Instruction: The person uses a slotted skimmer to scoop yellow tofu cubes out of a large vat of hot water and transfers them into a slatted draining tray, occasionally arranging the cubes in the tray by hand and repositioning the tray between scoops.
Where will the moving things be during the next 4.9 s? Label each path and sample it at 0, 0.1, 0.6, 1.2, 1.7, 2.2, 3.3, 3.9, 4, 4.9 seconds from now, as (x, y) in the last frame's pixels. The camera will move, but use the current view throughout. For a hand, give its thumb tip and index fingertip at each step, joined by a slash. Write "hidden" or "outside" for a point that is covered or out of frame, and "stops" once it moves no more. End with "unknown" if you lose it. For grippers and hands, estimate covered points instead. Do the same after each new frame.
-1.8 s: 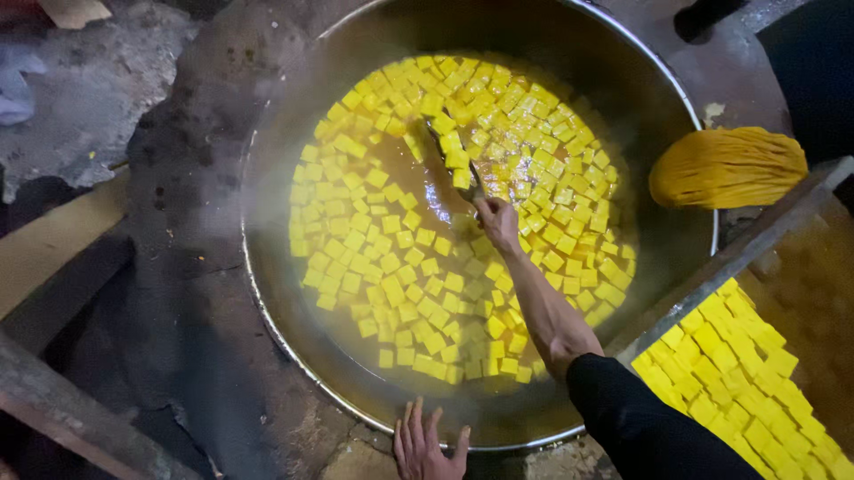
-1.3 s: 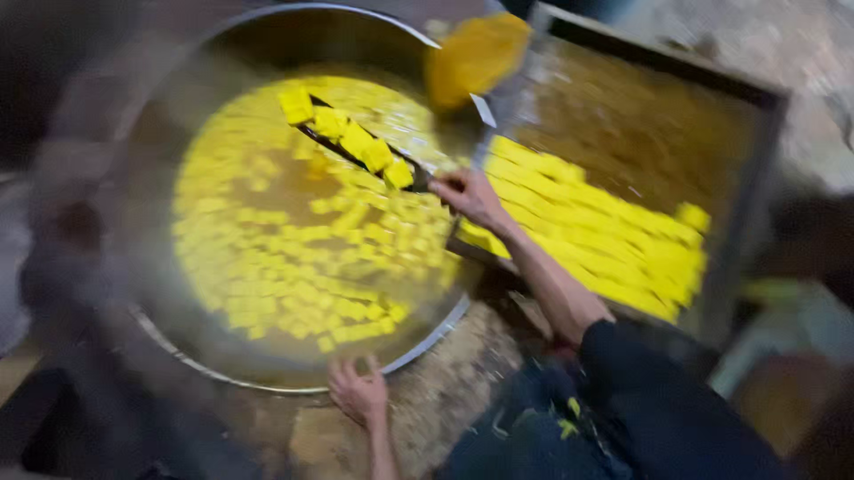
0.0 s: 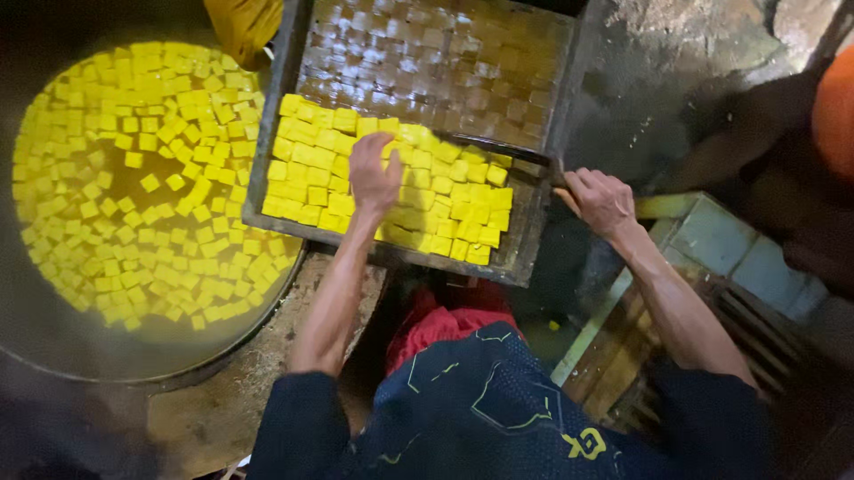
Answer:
black slotted skimmer: (507, 151) (515, 136) (621, 172) (196, 132) (199, 207) (159, 157) (621, 221) (622, 159) (585, 122) (197, 178)
yellow tofu cube: hidden hidden hidden hidden hidden (102, 129) (517, 166) hidden hidden hidden
left hand: (399, 151)/(392, 135) (437, 142)/(436, 124) (497, 136)/(481, 111) (246, 277)/(219, 276) (257, 302)/(226, 301) (257, 310)/(233, 313) (518, 182)/(507, 157) (459, 149)/(451, 139) (436, 183)/(431, 172) (223, 323)/(210, 324)
right hand: (558, 189)/(570, 177) (564, 186)/(578, 176) (614, 238)/(617, 237) (271, 195)/(286, 208) (217, 217)/(240, 212) (236, 192)/(246, 196) (625, 281)/(623, 288) (634, 212)/(632, 229) (600, 183)/(600, 201) (203, 179)/(227, 169)

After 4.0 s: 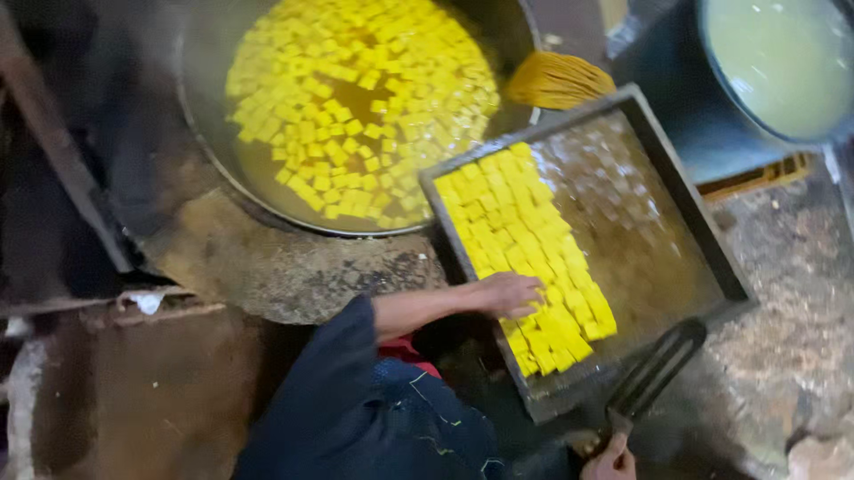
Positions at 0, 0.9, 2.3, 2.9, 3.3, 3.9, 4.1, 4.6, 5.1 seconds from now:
black slotted skimmer: (654, 377) (388, 124) (361, 58) (442, 30) (564, 195) (578, 228) (569, 230) (626, 242) (485, 86)
row of yellow tofu cubes: hidden hidden (362, 41) outside (560, 170) (552, 185) (550, 190) hidden hidden
left hand: (534, 303)/(536, 293) (300, 217)/(288, 207) (313, 225)/(301, 213) (297, 224)/(287, 219) (308, 210)/(303, 194) (483, 167)/(489, 150) (533, 173)/(548, 158) (463, 202)/(469, 184) (292, 199)/(277, 182)
right hand: (624, 426)/(609, 437) (392, 129)/(410, 140) (357, 78)/(360, 91) (447, 94)/(445, 102) (574, 255)/(576, 261) (578, 284)/(592, 290) (576, 293)/(590, 292) (604, 297)/(611, 303) (471, 184)/(468, 188)

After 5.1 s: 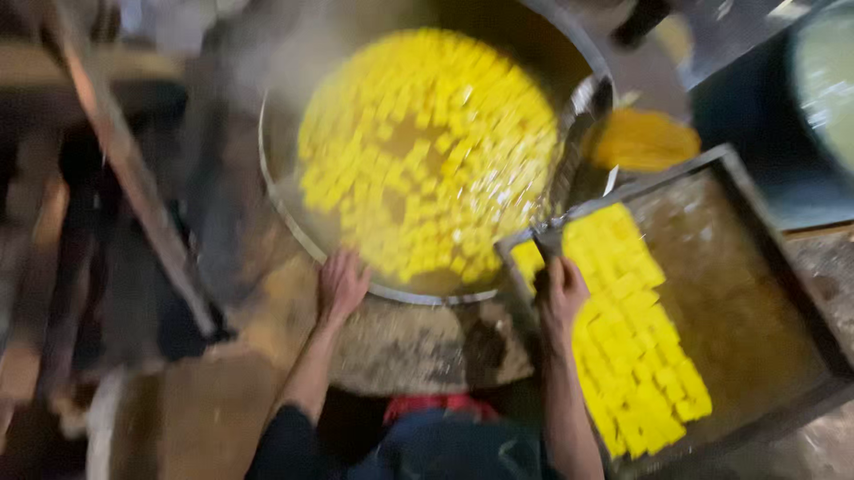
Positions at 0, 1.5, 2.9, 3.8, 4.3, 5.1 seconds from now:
black slotted skimmer: (571, 167) (395, 168) (617, 233) (701, 360) (742, 413) (761, 459)
row of yellow tofu cubes: hidden (390, 157) (618, 216) (693, 356) (688, 359) hidden
left hand: (369, 268)/(354, 250) (390, 282)/(373, 269) (400, 268)/(389, 256) (548, 354)/(548, 334) (576, 358)/(576, 339) (653, 394)/(649, 381)
right hand: (555, 264)/(550, 266) (412, 201)/(420, 212) (634, 300)/(635, 300) (714, 428)/(725, 430) (730, 478)/outside (715, 476)/outside

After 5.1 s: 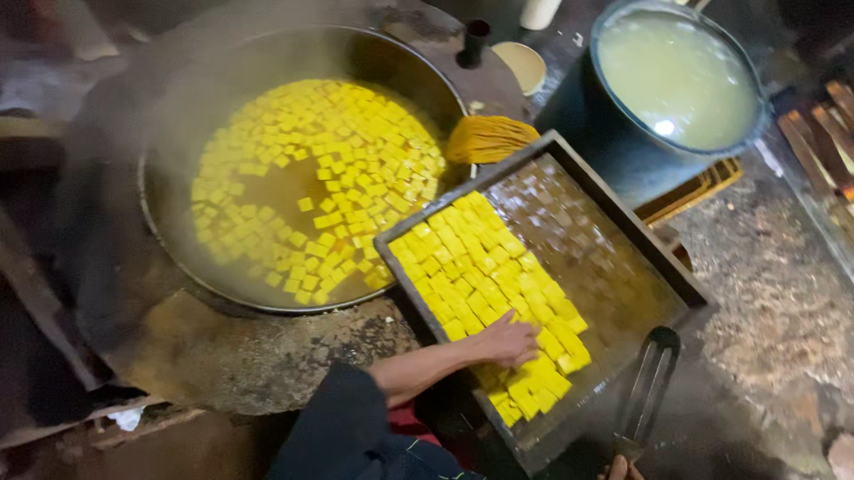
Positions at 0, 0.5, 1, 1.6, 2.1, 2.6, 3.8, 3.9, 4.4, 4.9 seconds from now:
black slotted skimmer: (647, 397) (402, 205) (326, 236) (279, 161) (433, 195) (627, 380) (678, 436) (686, 438) (550, 292) (310, 262)
pair of yellow tofu cubes: hidden hidden hidden (267, 140) (424, 168) (629, 352) (596, 344) (594, 339) (594, 339) hidden
left hand: (537, 354)/(535, 345) (292, 284)/(280, 277) (305, 305)/(292, 297) (309, 315)/(295, 304) (299, 298)/(282, 284) (414, 306)/(413, 293) (600, 373)/(601, 342) (578, 393)/(585, 364) (321, 286)/(313, 273) (275, 295)/(263, 285)
right hand: (614, 425)/(616, 435) (420, 284)/(420, 284) (329, 248)/(343, 265) (297, 186)/(308, 204) (461, 255)/(461, 260) (642, 463)/(645, 466) (652, 420)/(656, 426) (648, 415)/(652, 423) (556, 350)/(557, 350) (362, 300)/(372, 297)

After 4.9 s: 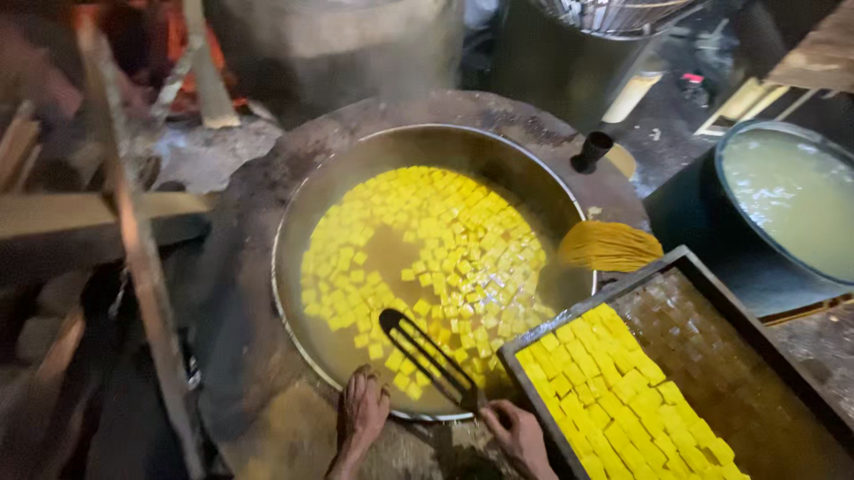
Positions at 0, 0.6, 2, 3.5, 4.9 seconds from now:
black slotted skimmer: (430, 360) (451, 331) (448, 305) (432, 231) (450, 227)
left hand: (387, 389)/(375, 375) (380, 275)/(391, 281) (390, 394)/(377, 381) (391, 402)/(378, 390) (382, 392)/(370, 380)
right hand: (487, 413)/(492, 408) (490, 384)/(492, 386) (457, 337)/(459, 351) (440, 260)/(439, 275) (481, 271)/(478, 278)

